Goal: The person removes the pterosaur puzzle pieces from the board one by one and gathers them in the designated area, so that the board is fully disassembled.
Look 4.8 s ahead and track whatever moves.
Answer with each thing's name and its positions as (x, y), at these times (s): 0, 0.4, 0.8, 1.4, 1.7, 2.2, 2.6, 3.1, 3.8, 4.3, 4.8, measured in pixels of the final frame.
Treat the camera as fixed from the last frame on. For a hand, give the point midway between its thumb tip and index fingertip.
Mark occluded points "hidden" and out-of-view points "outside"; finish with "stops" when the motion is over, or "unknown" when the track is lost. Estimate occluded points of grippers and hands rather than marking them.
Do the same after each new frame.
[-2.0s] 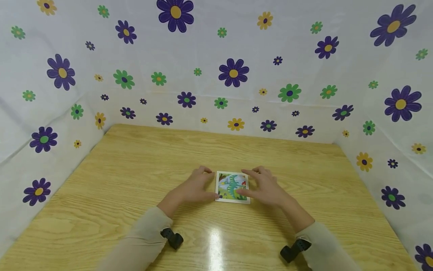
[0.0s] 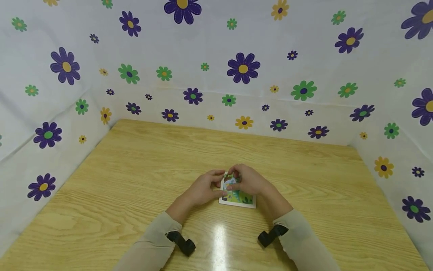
brown and pale blue corner puzzle piece: (229, 178) (230, 177) (230, 177) (230, 177) (239, 175) (255, 175) (260, 177) (261, 178) hidden hidden hidden
right hand: (228, 180) (228, 179) (228, 176) (234, 174) (241, 170) (257, 170) (262, 172) (262, 172) (240, 175) stops

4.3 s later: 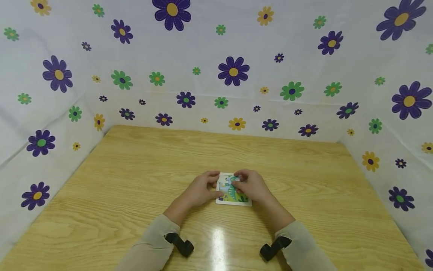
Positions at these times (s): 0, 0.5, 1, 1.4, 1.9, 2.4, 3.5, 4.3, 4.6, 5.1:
teal and white edge puzzle piece: (233, 179) (233, 179) (233, 179) (233, 179) (233, 179) (233, 179) (232, 179) (232, 178) (242, 175) (260, 175)
right hand: (233, 178) (235, 176) (235, 178) (235, 176) (234, 175) (234, 174) (235, 176) (235, 173) (245, 172) (262, 170)

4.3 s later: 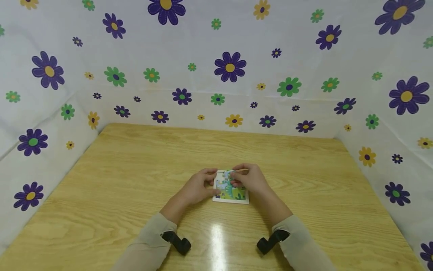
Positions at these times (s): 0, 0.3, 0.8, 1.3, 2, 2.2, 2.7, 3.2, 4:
teal and white edge puzzle piece: (229, 175) (239, 173) (258, 172) (267, 174) stops
right hand: (232, 171) (242, 169) (259, 167) (268, 167) (270, 170) (270, 166) (241, 173) (236, 179) (250, 170)

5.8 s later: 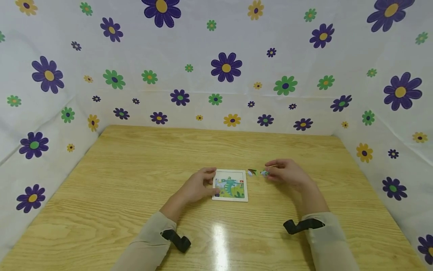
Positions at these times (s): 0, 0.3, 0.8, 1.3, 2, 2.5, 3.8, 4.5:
light blue and green edge puzzle piece: (220, 184) (220, 184) (220, 184) (220, 184) (221, 182) (223, 181) (251, 183) (251, 183)
right hand: (266, 166) (253, 168) (231, 176) (225, 181) (225, 180) (227, 177) (253, 180) (251, 179)

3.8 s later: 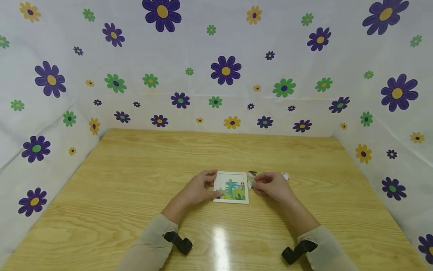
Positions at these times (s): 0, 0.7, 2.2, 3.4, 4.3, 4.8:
teal center puzzle piece: (231, 186) (231, 186) (231, 186) (262, 182) (267, 184) hidden
right hand: (253, 181) (252, 180) (234, 180) (266, 178) (270, 182) (263, 178)

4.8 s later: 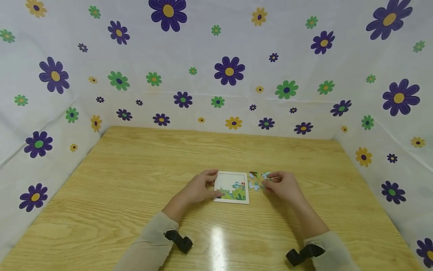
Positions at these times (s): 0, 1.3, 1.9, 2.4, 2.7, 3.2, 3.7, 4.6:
teal, green and red edge puzzle piece: (240, 186) (240, 186) (243, 188) (262, 183) (274, 183) (286, 185) (285, 187) hidden
right hand: (264, 178) (243, 184) (247, 184) (266, 181) (275, 180) (287, 184) (286, 187) (259, 183)

